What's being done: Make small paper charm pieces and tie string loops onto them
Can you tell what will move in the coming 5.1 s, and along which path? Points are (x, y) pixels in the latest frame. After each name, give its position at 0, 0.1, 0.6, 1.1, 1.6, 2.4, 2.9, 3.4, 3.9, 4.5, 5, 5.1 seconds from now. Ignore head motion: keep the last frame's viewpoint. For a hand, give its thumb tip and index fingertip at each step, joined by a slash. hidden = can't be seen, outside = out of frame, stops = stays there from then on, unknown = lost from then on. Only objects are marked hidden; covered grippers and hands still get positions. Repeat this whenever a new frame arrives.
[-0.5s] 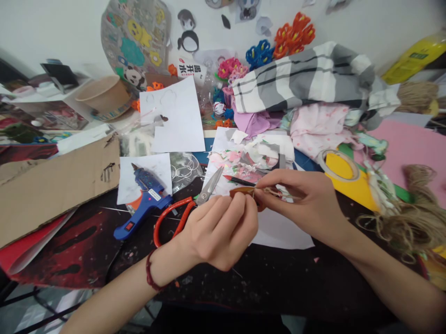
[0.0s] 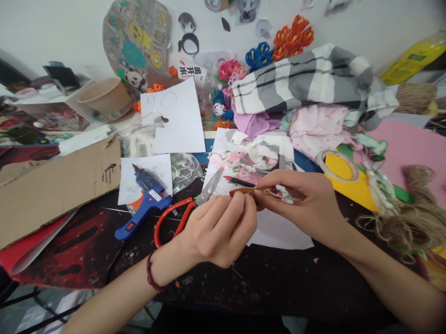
short jute string loop: (272, 193) (272, 193) (271, 194) (270, 194) (271, 197) (271, 199) (269, 203) (266, 212) (265, 211) (261, 211) (264, 215) (266, 213)
left hand: (243, 208)/(252, 203) (243, 208)/(253, 202) (241, 208)/(251, 202) (240, 208)/(249, 204) (247, 211)/(251, 202) (241, 206)/(247, 197) (245, 219)/(247, 203) (242, 223)/(246, 205) (245, 214)/(249, 207) (238, 211)/(246, 212) (243, 220)/(249, 211) (240, 215)/(247, 212)
right hand: (257, 195)/(256, 196) (256, 195)/(256, 196) (256, 195)/(254, 196) (256, 196)/(254, 196) (256, 198)/(251, 196) (261, 194)/(255, 199) (262, 196)/(260, 201) (261, 200)/(256, 205) (260, 202)/(255, 205) (257, 202)/(252, 205) (259, 207)/(252, 208) (257, 206)/(251, 208)

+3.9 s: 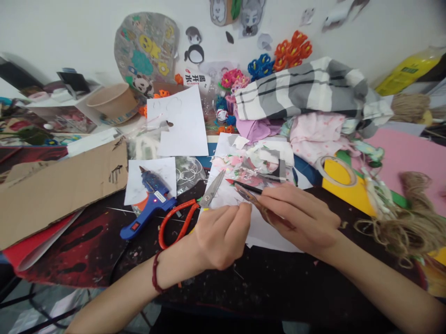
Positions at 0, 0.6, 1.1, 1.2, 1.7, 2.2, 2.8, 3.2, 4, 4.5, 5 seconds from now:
short jute string loop: (267, 212) (263, 212) (265, 215) (267, 214) (272, 204) (272, 202) (273, 203) (273, 204) (270, 210) (270, 203) (268, 207)
left hand: (247, 214)/(252, 208) (241, 212)/(249, 213) (246, 220)/(251, 212) (243, 216)/(250, 213) (247, 210)/(250, 204) (246, 206)/(244, 207) (244, 207)/(244, 205) (246, 209)/(245, 208) (252, 208)/(251, 208) (254, 205)/(252, 201) (246, 209)/(248, 207)

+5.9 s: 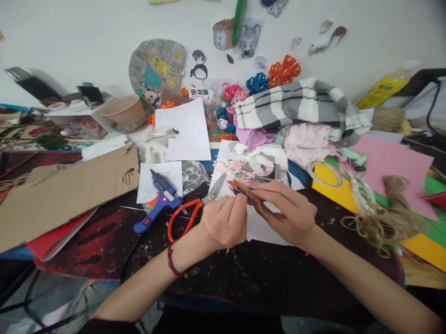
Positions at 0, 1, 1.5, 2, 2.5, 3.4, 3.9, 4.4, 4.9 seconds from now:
brown cartoon animal paper charm: (244, 190) (240, 184) (247, 195) (251, 193) (250, 197) (244, 200) (245, 201) (245, 198) (248, 197)
short jute string loop: (260, 203) (267, 182) (271, 188) (277, 186) (268, 185) (266, 193) stops
left hand: (242, 203)/(247, 204) (233, 191)/(238, 188) (240, 194)/(245, 190) (242, 196)/(247, 196) (240, 192)/(247, 192) (234, 190)/(244, 194) (235, 193)/(246, 196) (235, 192)/(246, 195) (243, 195)/(249, 194)
right hand: (257, 198)/(250, 197) (249, 182)/(248, 181) (252, 190)/(251, 188) (257, 188)/(259, 188) (254, 190)/(253, 187) (259, 193)/(250, 192) (258, 196)/(251, 195) (259, 196)/(253, 195) (258, 194)/(255, 194)

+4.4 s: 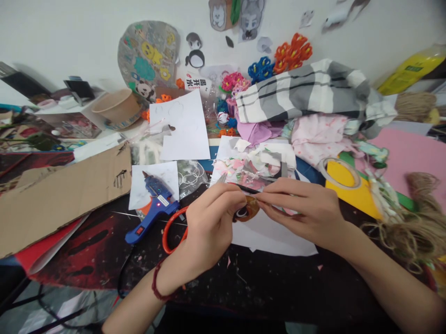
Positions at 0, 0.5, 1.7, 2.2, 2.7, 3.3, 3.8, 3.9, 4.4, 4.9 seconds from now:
brown cartoon animal paper charm: (247, 208) (252, 206) (246, 207) (249, 210) (251, 210) (252, 211) (253, 211) (253, 210) (232, 175) (247, 180)
short jute string loop: (273, 205) (272, 204) (271, 199) (272, 199) (274, 199) (274, 199) (277, 200) (278, 200) (266, 180) (284, 199)
left hand: (236, 201)/(249, 206) (246, 204)/(253, 204) (240, 200)/(248, 201) (244, 202)/(251, 205) (245, 204)/(254, 206) (246, 207)/(255, 209) (246, 207)/(256, 208) (246, 204)/(255, 207) (230, 191)/(234, 187) (257, 199)/(259, 195)
right hand: (264, 204)/(258, 203) (264, 202)/(260, 203) (262, 201)/(261, 198) (262, 199)/(263, 200) (263, 199)/(264, 201) (263, 200)/(259, 199) (263, 201)/(261, 206) (263, 201)/(261, 205) (250, 179)/(249, 180) (268, 192)/(270, 196)

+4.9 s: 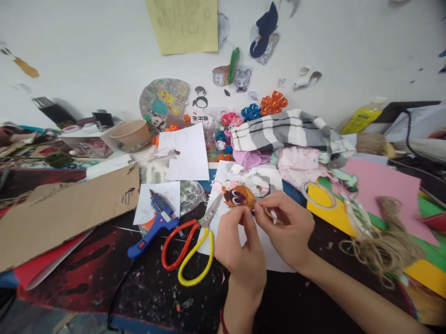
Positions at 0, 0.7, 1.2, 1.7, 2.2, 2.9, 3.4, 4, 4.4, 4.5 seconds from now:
brown cartoon animal paper charm: (239, 197) (240, 197) (238, 199) (237, 199) (238, 199) (239, 197) (240, 197) (242, 199) (249, 205) (251, 206)
left hand: (246, 212)/(247, 208) (251, 213)/(255, 209) (249, 214)/(254, 211) (247, 215)/(251, 211) (247, 214)/(252, 211) (248, 215)/(252, 208) (247, 212)/(252, 208) (248, 216)/(255, 211) (250, 223)/(254, 219) (251, 224)/(255, 222)
right hand: (256, 207)/(256, 210) (257, 209)/(258, 213) (257, 209)/(254, 209) (257, 208)/(249, 208) (257, 209)/(249, 207) (257, 207)/(251, 204) (256, 206)/(253, 205) (260, 209)/(256, 207) (271, 227)/(261, 224) (272, 229)/(263, 227)

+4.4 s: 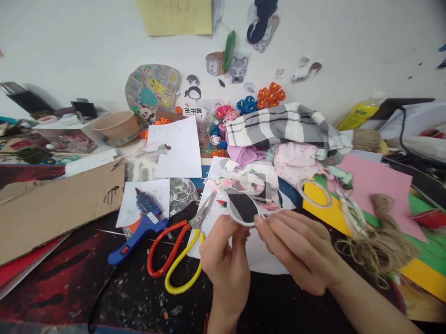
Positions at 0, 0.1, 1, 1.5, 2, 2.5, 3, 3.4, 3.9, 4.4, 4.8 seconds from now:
brown cartoon animal paper charm: (243, 207) (245, 209) (243, 214) (242, 212) (240, 212) (236, 214) (232, 202) (232, 201) (234, 203) stops
short jute string loop: hidden hidden hidden hidden hidden hidden (266, 214) (265, 210) (274, 207) stops
left hand: (243, 226)/(248, 222) (245, 228)/(249, 226) (237, 236)/(253, 231) (234, 236)/(250, 231) (234, 235)/(249, 231) (233, 234)/(245, 230) (241, 216)/(244, 216) (242, 215)/(243, 212) (227, 213)/(229, 209) stops
right hand: (267, 232)/(255, 229) (267, 234)/(257, 233) (268, 250)/(254, 244) (267, 249)/(253, 241) (263, 247)/(248, 240) (261, 241)/(248, 234) (254, 212)/(252, 212) (251, 210)/(250, 208) stops

